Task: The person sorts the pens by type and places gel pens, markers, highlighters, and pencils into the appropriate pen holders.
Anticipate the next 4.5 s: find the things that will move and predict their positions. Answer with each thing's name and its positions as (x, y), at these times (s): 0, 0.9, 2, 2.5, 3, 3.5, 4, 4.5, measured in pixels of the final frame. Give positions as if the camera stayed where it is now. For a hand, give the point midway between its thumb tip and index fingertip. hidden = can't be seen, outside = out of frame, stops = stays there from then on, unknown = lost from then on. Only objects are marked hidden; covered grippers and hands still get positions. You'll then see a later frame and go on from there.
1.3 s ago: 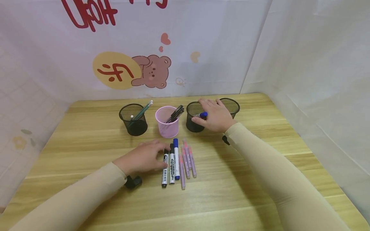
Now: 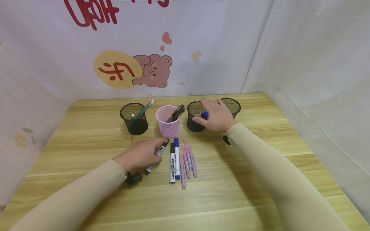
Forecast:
black-capped white marker: (158, 156) (162, 145) (170, 138) (175, 133) (178, 128) (182, 119) (190, 110) (195, 103)
left hand: (165, 150) (164, 143) (171, 139) (176, 134) (180, 127) (183, 120) (192, 111) (197, 103)

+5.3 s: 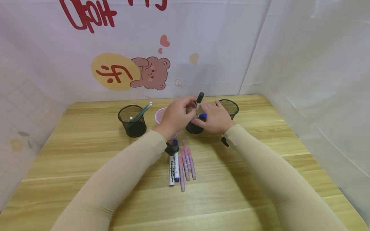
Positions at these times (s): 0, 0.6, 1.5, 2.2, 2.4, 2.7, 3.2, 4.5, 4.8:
black-capped white marker: (197, 108) (197, 114) (197, 118) stops
left hand: (199, 106) (199, 108) (196, 111) (185, 121) (182, 126) (178, 135) (174, 148) (173, 158) (172, 161)

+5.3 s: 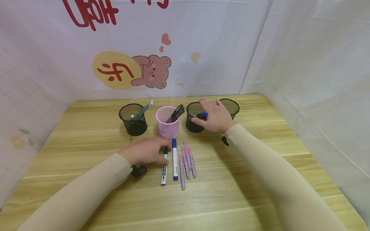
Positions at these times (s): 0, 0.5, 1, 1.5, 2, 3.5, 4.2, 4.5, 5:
black-capped white marker: (165, 166) (165, 164) (162, 159) (162, 153) (168, 148) (186, 130) (194, 114) (194, 107) (192, 95)
left hand: (170, 158) (169, 159) (169, 152) (171, 142) (176, 137) (192, 118) (199, 101) (199, 94) (196, 85)

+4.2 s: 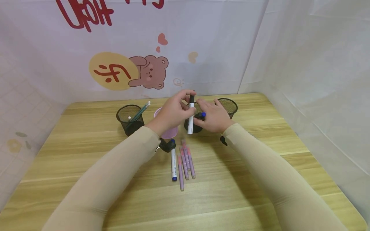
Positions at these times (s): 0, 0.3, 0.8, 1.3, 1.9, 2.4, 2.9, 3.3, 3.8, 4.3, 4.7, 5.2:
black-capped white marker: (191, 114) (192, 107) (190, 95) (192, 98) (192, 96) (191, 97) (191, 100) (191, 103) (193, 117) stops
left hand: (197, 101) (196, 94) (193, 85) (196, 89) (195, 88) (194, 89) (194, 93) (195, 96) (195, 100) (193, 102) (184, 121) (175, 141)

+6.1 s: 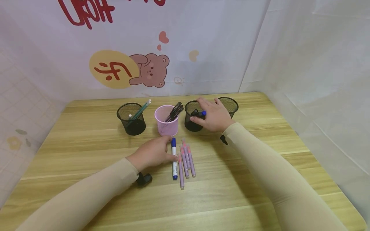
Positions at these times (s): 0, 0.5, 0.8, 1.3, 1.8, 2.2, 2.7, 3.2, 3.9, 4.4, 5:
blue-capped white marker: (174, 158) (169, 156) (166, 154) (167, 150) (173, 139) (178, 130) (186, 119) (193, 108) (198, 97) (198, 97) (197, 101)
left hand: (176, 149) (172, 149) (171, 149) (172, 146) (176, 138) (181, 131) (188, 119) (196, 108) (202, 94) (203, 94) (201, 99)

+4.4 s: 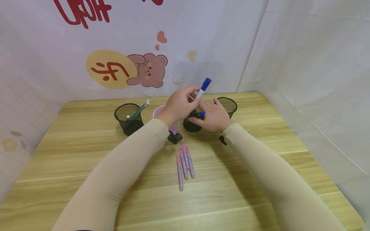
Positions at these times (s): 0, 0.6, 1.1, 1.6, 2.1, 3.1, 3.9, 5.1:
blue-capped white marker: (197, 98) (196, 101) (196, 112) stops
left hand: (202, 94) (199, 99) (198, 98) (197, 97) (195, 98) (184, 106) (178, 131) (179, 164)
right hand: (192, 110) (192, 113) (191, 109) (192, 109) (193, 109) (210, 102) (223, 103) (222, 103)

